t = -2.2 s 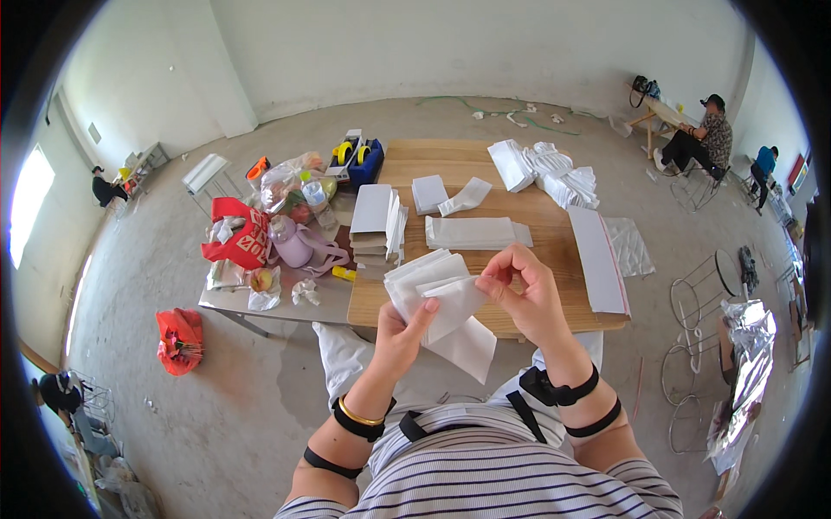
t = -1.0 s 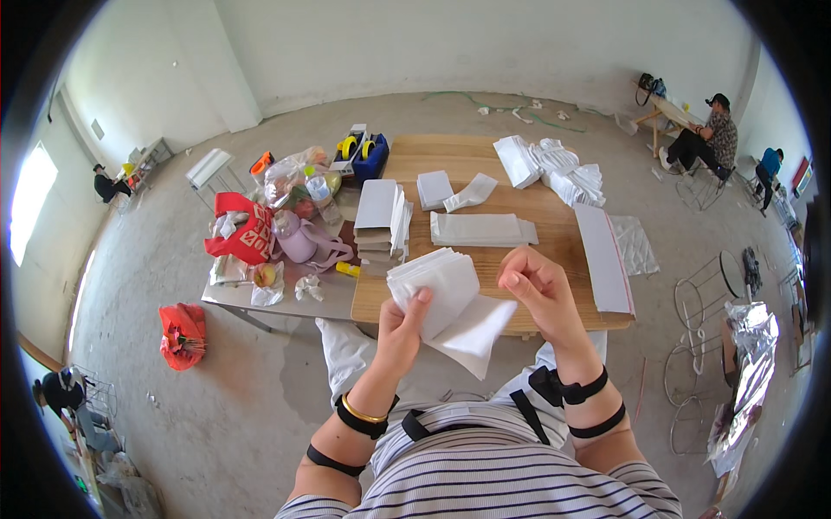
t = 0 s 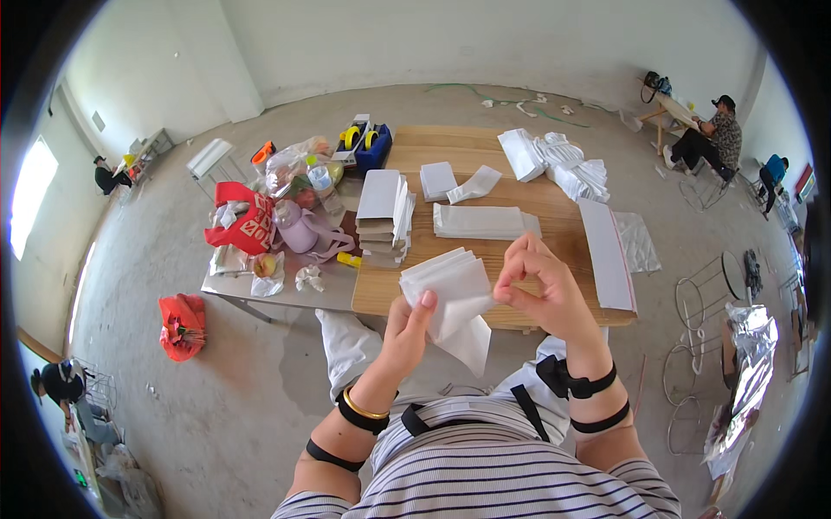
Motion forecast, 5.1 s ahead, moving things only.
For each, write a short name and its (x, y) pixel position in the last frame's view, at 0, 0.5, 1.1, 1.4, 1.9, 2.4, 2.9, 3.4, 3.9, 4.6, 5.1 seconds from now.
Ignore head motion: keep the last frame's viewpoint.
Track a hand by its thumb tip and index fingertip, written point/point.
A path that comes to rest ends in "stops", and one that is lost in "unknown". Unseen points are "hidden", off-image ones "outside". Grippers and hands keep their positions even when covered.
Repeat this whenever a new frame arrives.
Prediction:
stack of white paper sleeves: (449, 298) (454, 302) (458, 300) (461, 305) (456, 300) (462, 305) (465, 308) (470, 310) (465, 307) (471, 314) (462, 309)
left hand: (441, 298)/(452, 293) (439, 300)/(458, 296) (463, 311)/(469, 300) (446, 300)/(457, 294) (436, 297)/(454, 299) (454, 309)/(465, 315) (459, 315)/(472, 309) (461, 314)/(473, 318) (443, 311)/(463, 314) (438, 307)/(461, 306) (446, 314)/(465, 314)

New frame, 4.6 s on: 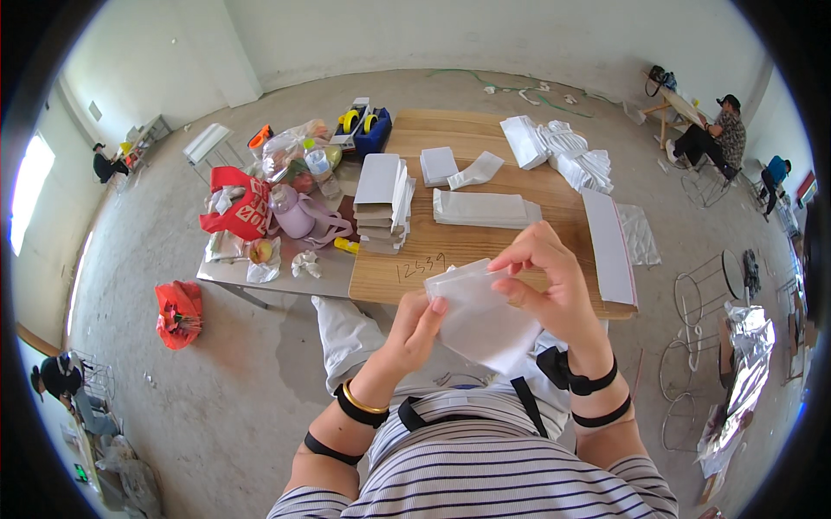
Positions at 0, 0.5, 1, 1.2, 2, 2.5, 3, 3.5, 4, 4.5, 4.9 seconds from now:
stack of white paper sleeves: (473, 306) (464, 301) (470, 301) (463, 298) (469, 303) (471, 314) (453, 273) (433, 262) (445, 289) (453, 273) (444, 269)
left hand: (438, 297)/(462, 297) (447, 305)/(466, 305) (447, 302)/(463, 308) (447, 302)/(460, 312) (441, 297)/(461, 310) (421, 281)/(478, 287) (439, 273)/(404, 212) (426, 272)/(426, 251) (440, 295)/(436, 261) (414, 299)/(426, 259) (450, 309)/(435, 266)
right hand: (492, 290)/(499, 275) (486, 289)/(497, 281) (489, 285)/(501, 276) (492, 292)/(505, 281) (492, 285)/(492, 277) (498, 273)/(467, 260) (462, 281)/(463, 274) (452, 282)/(458, 264) (455, 271)/(457, 265) (474, 244)/(473, 243) (471, 256)/(475, 254)

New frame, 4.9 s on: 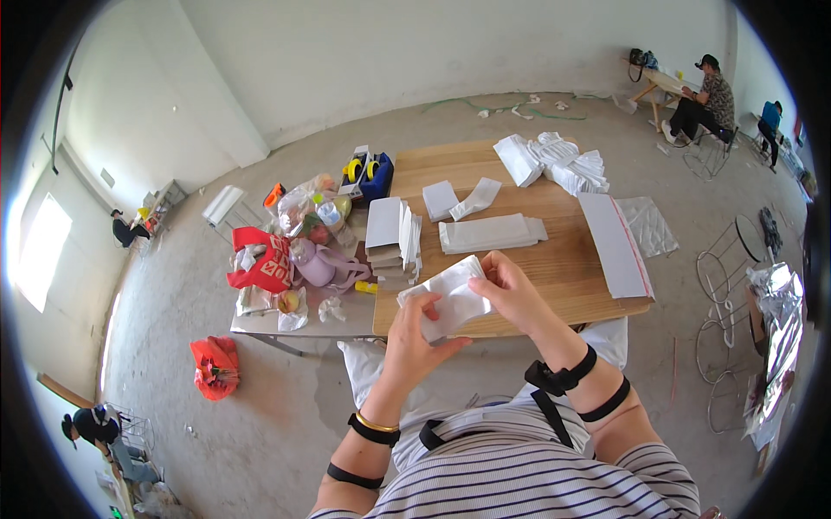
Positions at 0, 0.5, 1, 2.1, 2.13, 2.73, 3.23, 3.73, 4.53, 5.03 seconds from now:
stack of white paper sleeves: (447, 296) (436, 309) (439, 320) (431, 313) (431, 313) (433, 321) (432, 321) (436, 323) (437, 330) (434, 319)
left hand: (458, 330)/(438, 294) (434, 320)/(443, 314) (452, 341)/(455, 331) (443, 343)/(442, 326) (443, 343)/(442, 326) (450, 349)/(445, 323) stops
right hand: (469, 280)/(474, 277) (480, 279)/(483, 276) (463, 321)/(458, 311) (452, 342)/(448, 334) (452, 344)/(448, 335) (446, 324)/(441, 310) (449, 328)/(445, 318) (453, 321)/(449, 309) (444, 324)/(444, 314) (453, 341)/(453, 330)

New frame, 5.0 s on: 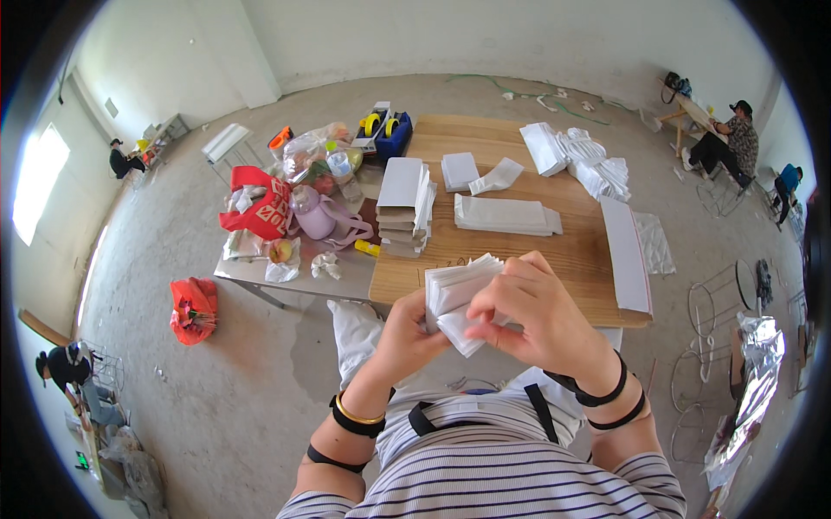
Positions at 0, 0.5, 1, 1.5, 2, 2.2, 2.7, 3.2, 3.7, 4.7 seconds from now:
stack of white paper sleeves: (458, 298) (461, 305) (460, 299) (461, 300) (462, 299) (465, 304) (471, 312) stops
right hand: (480, 327)/(485, 315) (479, 298)/(487, 289) (487, 318)/(497, 309) (487, 320)/(494, 313) (490, 334)/(500, 327) (492, 315)/(497, 302) (494, 306)/(497, 288) (495, 328)/(503, 311) (489, 312)/(496, 299) (492, 329)/(504, 322)

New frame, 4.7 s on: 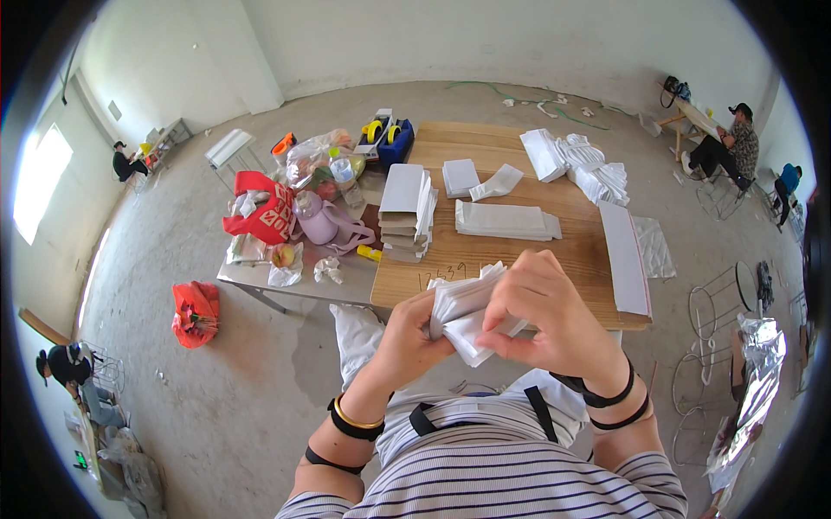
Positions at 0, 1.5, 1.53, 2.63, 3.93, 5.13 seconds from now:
right hand: (490, 328)/(502, 321) (494, 336)/(504, 327) (493, 336)/(503, 326) (490, 304)/(499, 299) (494, 312)/(501, 296) (493, 304)/(501, 294)

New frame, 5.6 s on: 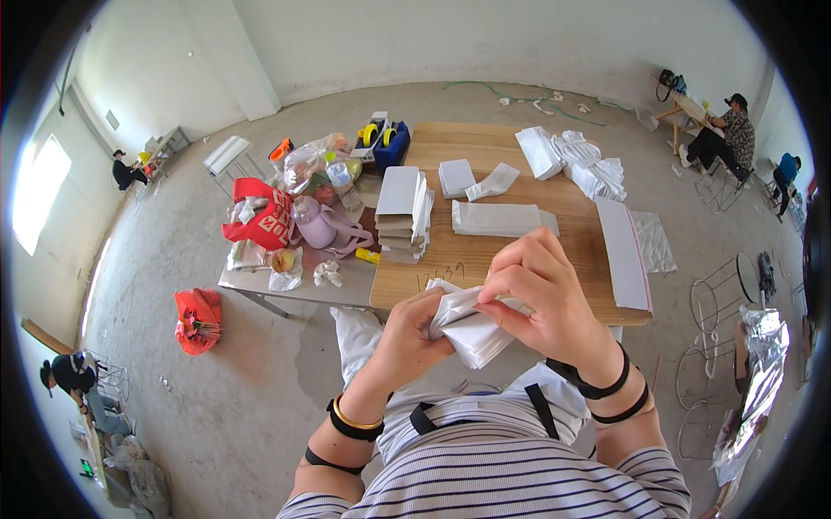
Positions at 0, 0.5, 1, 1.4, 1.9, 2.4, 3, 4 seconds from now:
stack of white paper sleeves: (467, 320) (467, 321) (469, 320) (471, 326) (470, 314) (486, 290) (502, 292) (503, 292)
left hand: (462, 336)/(465, 311) (462, 338)/(465, 310) (460, 340)/(465, 306) (458, 343)/(470, 307) (459, 327)/(466, 299) (479, 322)/(484, 287) (477, 316)/(473, 300) (490, 311)/(488, 298)
right hand: (490, 305)/(493, 297) (491, 307)/(495, 297) (496, 318)/(502, 307) (494, 311)/(495, 297) (516, 297)/(513, 259) (511, 269)/(496, 275) (523, 297)/(529, 284) (526, 284)/(530, 281)

